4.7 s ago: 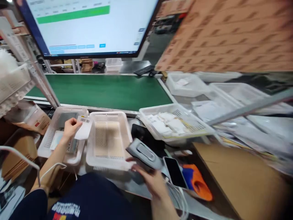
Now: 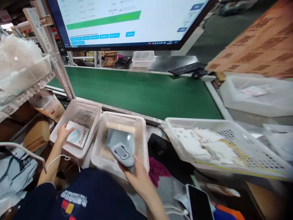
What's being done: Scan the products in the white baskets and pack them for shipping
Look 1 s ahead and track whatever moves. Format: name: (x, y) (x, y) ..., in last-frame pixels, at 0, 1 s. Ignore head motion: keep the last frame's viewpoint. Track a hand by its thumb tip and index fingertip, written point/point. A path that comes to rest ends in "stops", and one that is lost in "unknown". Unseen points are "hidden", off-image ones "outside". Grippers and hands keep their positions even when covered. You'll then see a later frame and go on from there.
gray handheld barcode scanner: (123, 155) (153, 160)
white and pale blue box: (76, 134) (110, 151)
left hand: (73, 128)/(68, 129) (97, 159)/(99, 163)
right hand: (121, 163)/(120, 157) (148, 169)/(151, 171)

